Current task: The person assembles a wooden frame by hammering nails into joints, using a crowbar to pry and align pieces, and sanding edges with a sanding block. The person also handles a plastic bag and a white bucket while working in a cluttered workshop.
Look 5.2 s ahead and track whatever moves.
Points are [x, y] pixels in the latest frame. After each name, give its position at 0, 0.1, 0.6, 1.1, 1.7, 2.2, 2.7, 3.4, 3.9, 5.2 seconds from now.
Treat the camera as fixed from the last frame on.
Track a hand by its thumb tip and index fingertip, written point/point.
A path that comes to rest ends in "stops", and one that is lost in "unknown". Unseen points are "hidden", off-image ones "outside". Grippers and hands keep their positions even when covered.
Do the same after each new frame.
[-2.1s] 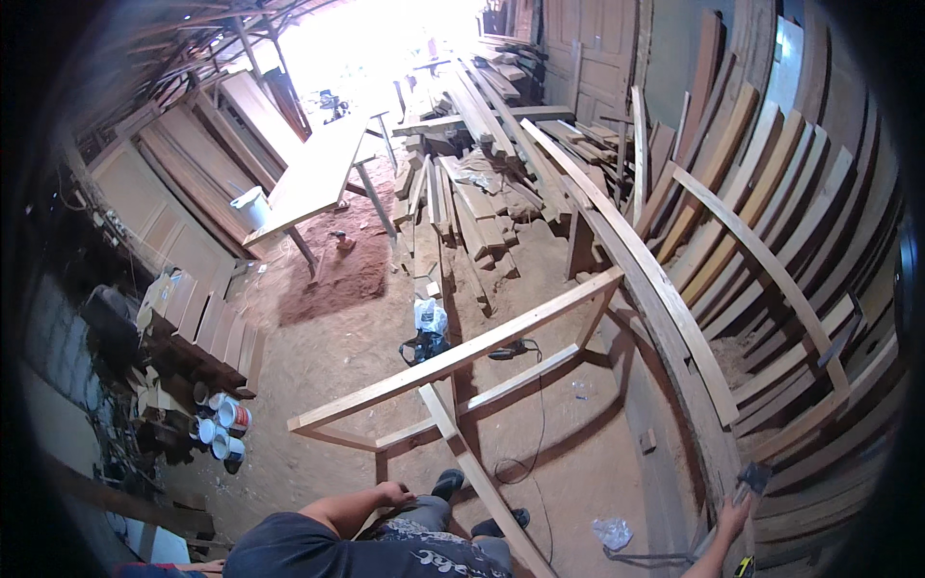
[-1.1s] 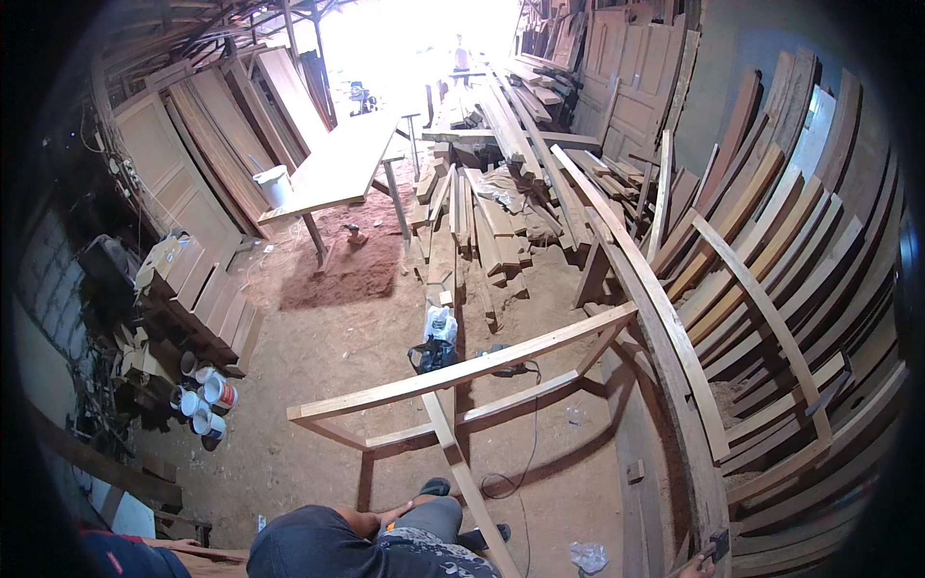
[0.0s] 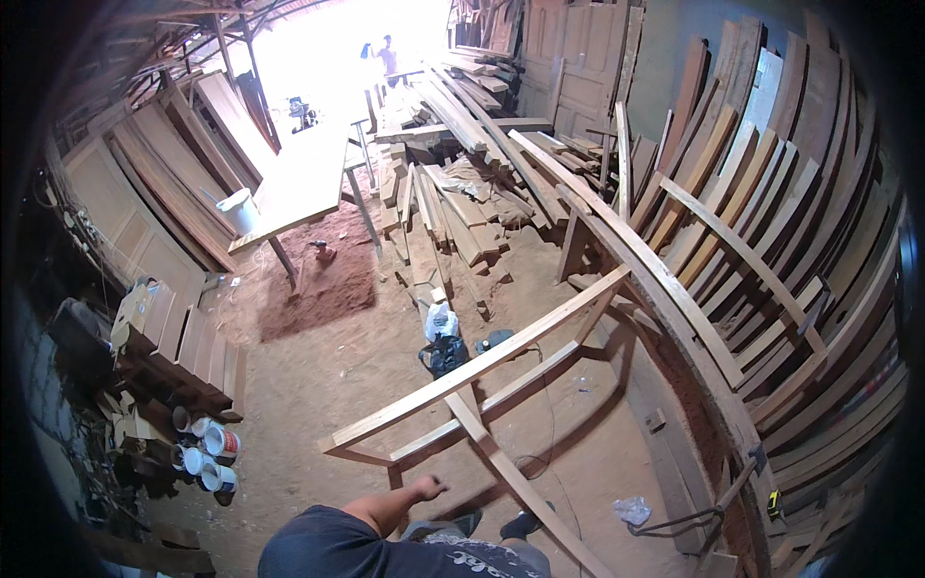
long wooden beam: [567, 539] [567, 539] [567, 539] [567, 539] [554, 550] outside outside outside outside outside
left hand: [448, 489]/[437, 490] [453, 478]/[448, 482] [460, 528]/[457, 530] [517, 571]/[514, 568] [469, 575]/[460, 572] [501, 530]/[479, 521] [542, 543]/[520, 540] [400, 484]/[400, 473] [344, 502]/[364, 501] [353, 512]/[369, 515]
right hand: [545, 526]/[551, 523] [530, 536]/[535, 535] outside outside [611, 571]/[594, 575] outside outside outside outside outside

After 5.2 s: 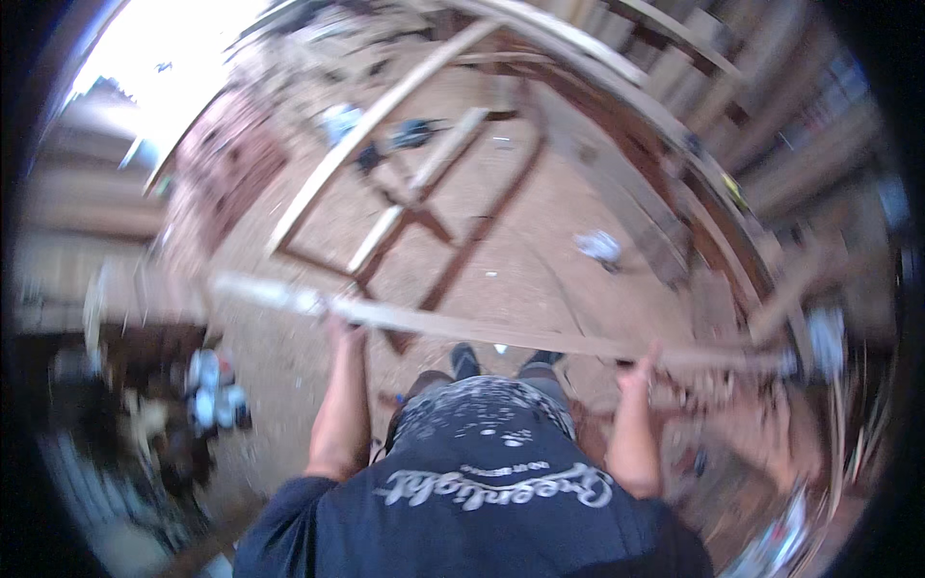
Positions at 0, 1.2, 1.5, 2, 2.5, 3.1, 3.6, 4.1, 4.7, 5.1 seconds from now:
long wooden beam: [499, 334] [516, 379] [525, 387] [546, 368] [524, 358] [554, 353] [510, 344] [413, 315] [402, 308] [411, 299]
rectangular wooden frame: [390, 152] [390, 152] [390, 152] [390, 152] [390, 152] [390, 152] [390, 152] [390, 152] [390, 152] [401, 171]
left hand: [324, 298]/[339, 297] [323, 309]/[333, 320] [352, 332]/[359, 339] [341, 323]/[350, 327] [351, 313]/[359, 318] [346, 304]/[352, 310] [355, 304]/[362, 307] [371, 283]/[386, 299] [338, 145]/[336, 143] [386, 163]/[378, 149]
right hand: [656, 340]/[637, 331] [633, 384]/[634, 388] [648, 388]/[647, 391] [645, 359]/[650, 365] [655, 361]/[655, 368] [655, 352]/[657, 359] [658, 332]/[661, 339] [404, 328]/[404, 293] [404, 323]/[411, 297] [401, 316]/[410, 289]

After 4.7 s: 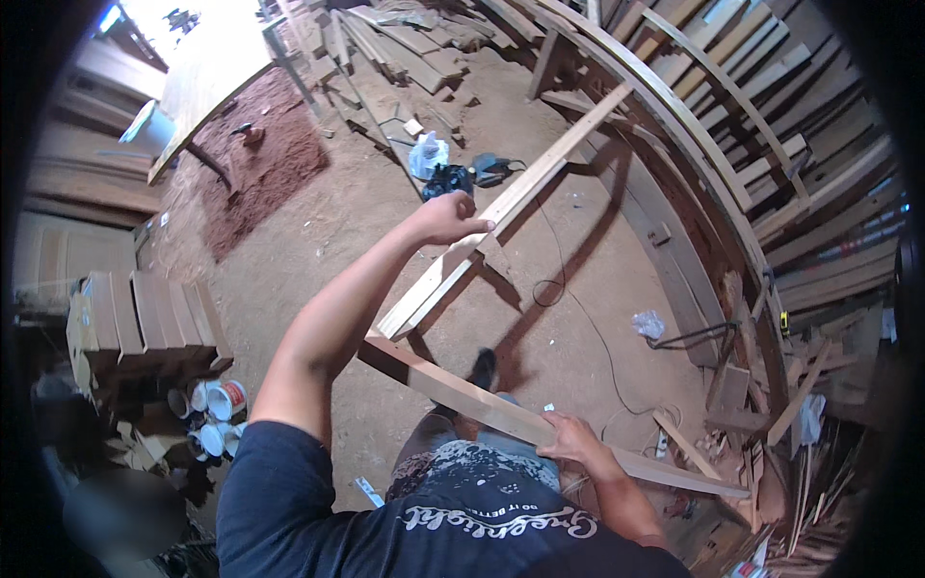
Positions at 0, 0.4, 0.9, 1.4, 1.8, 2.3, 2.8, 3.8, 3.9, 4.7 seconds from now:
long wooden beam: [535, 429] [548, 424] [537, 437] [537, 445] [536, 445] [539, 449] [528, 437] [505, 441] [507, 445] [546, 447]
rectangular wooden frame: [499, 224] [495, 227] [479, 223] [455, 240] [441, 232] [424, 216] [413, 222] [380, 237] [387, 232] [407, 216]
left hand: [490, 231]/[466, 210] [503, 234]/[486, 207] [475, 232]/[469, 208] [448, 251]/[437, 226] [434, 253]/[420, 226] [413, 248]/[397, 227] [389, 290]/[376, 267] [352, 321]/[344, 304] [351, 320]/[344, 304] [332, 350]/[323, 346]
right hand: [540, 448]/[542, 417] [539, 443]/[545, 411] [534, 454]/[534, 426] [534, 461]/[531, 431] [531, 463]/[529, 435] [532, 464]/[529, 436] [528, 452]/[527, 427] [508, 456]/[507, 432] [509, 457]/[509, 434] [499, 457]/[491, 427]

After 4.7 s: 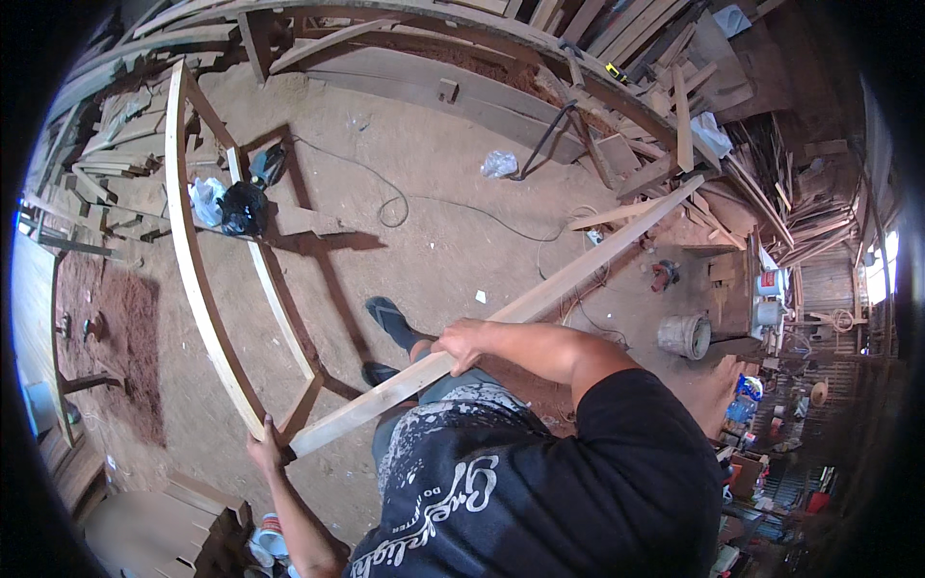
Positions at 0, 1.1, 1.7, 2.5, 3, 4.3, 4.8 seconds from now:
long wooden beam: [491, 328] [498, 322] [519, 313] [476, 331] [419, 368] [402, 409] [399, 408]
rectangular wooden frame: [228, 260] [231, 262] [231, 262] [226, 280] [224, 334] [224, 301] [230, 313]
left hand: [269, 417]/[263, 420] [277, 432]/[271, 447] [268, 440]/[269, 447] [286, 433]/[275, 456] [278, 453]/[284, 437] [318, 419]/[293, 444] [320, 406]/[296, 434]
right hand: [463, 372]/[432, 354] [459, 359]/[445, 341] [577, 252]/[571, 258] [444, 318]/[430, 295] [378, 408]/[349, 391] [209, 241]/[216, 225] [209, 237]/[213, 228]

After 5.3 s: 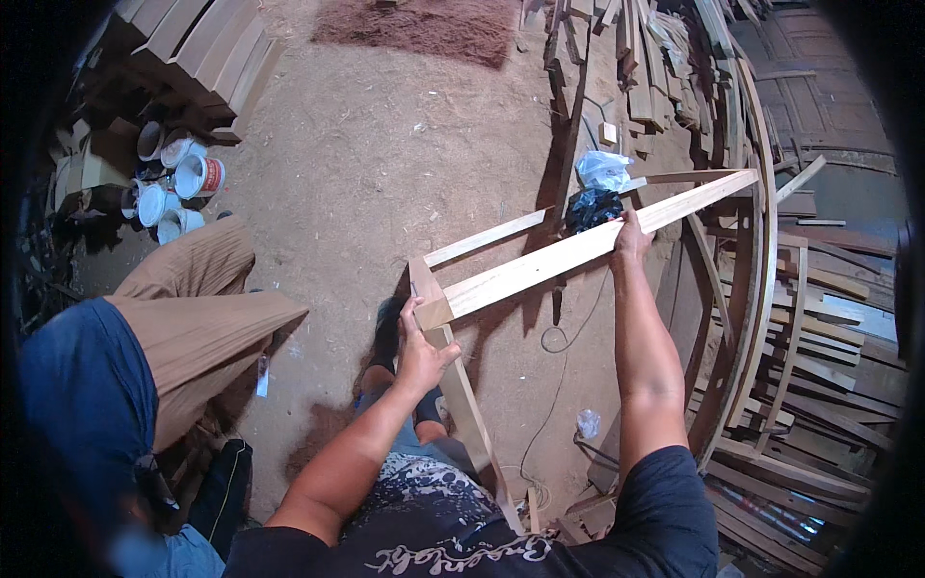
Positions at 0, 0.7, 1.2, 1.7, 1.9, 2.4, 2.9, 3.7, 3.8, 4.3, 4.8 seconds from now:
long wooden beam: [481, 451] [508, 467] [505, 464] [501, 450] [502, 454] [495, 458] [505, 463] [563, 450] [561, 436] [549, 397] [554, 396]
rectangular wooden frame: [585, 228] [576, 229] [576, 257] [557, 274] [556, 277] [559, 273] [597, 277] [652, 282] [656, 282] [625, 270] [632, 263]
left hand: [453, 345]/[415, 299] [443, 338]/[404, 300] [450, 327]/[404, 293] [424, 320]/[410, 287] [425, 311]/[418, 288] [426, 314]/[413, 284] [422, 308]/[409, 282] [407, 290]/[394, 261] [408, 299]/[397, 272] [402, 335]/[395, 307] [398, 329]/[391, 299]
right hand: [625, 209]/[637, 212] [605, 195]/[622, 199] [464, 403]/[475, 360] [465, 400]/[470, 366] [467, 402]/[474, 365] [466, 404]/[474, 362] [460, 400]/[471, 356] [498, 345]/[511, 321] [493, 335]/[506, 312] [479, 299]/[486, 291] [493, 321]/[497, 310]

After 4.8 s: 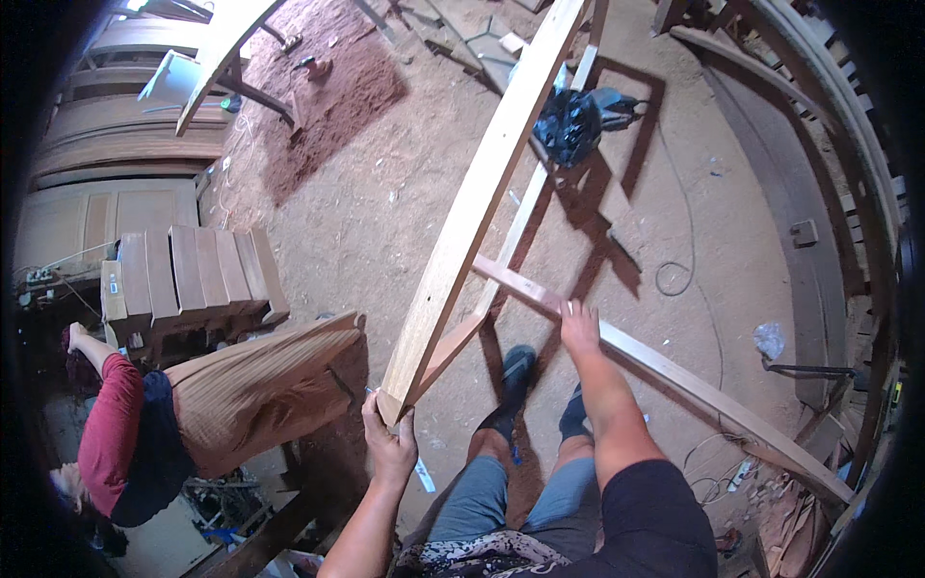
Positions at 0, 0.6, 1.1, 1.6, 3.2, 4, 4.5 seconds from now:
long wooden beam: [665, 368] [714, 414] stops
rectangular wooden frame: [513, 166] [518, 105] [496, 156] [500, 165] [819, 379] hidden hidden
left hand: [409, 413]/[378, 393] [427, 399]/[392, 365] [419, 366]/[394, 347] [406, 352]/[371, 316] [631, 551]/[643, 526] [749, 547]/[752, 536] outside
right hand: [566, 319]/[565, 303] [622, 507]/[642, 494] [620, 490]/[624, 489] [619, 486]/[623, 483] [594, 577]/[589, 571] outside outside

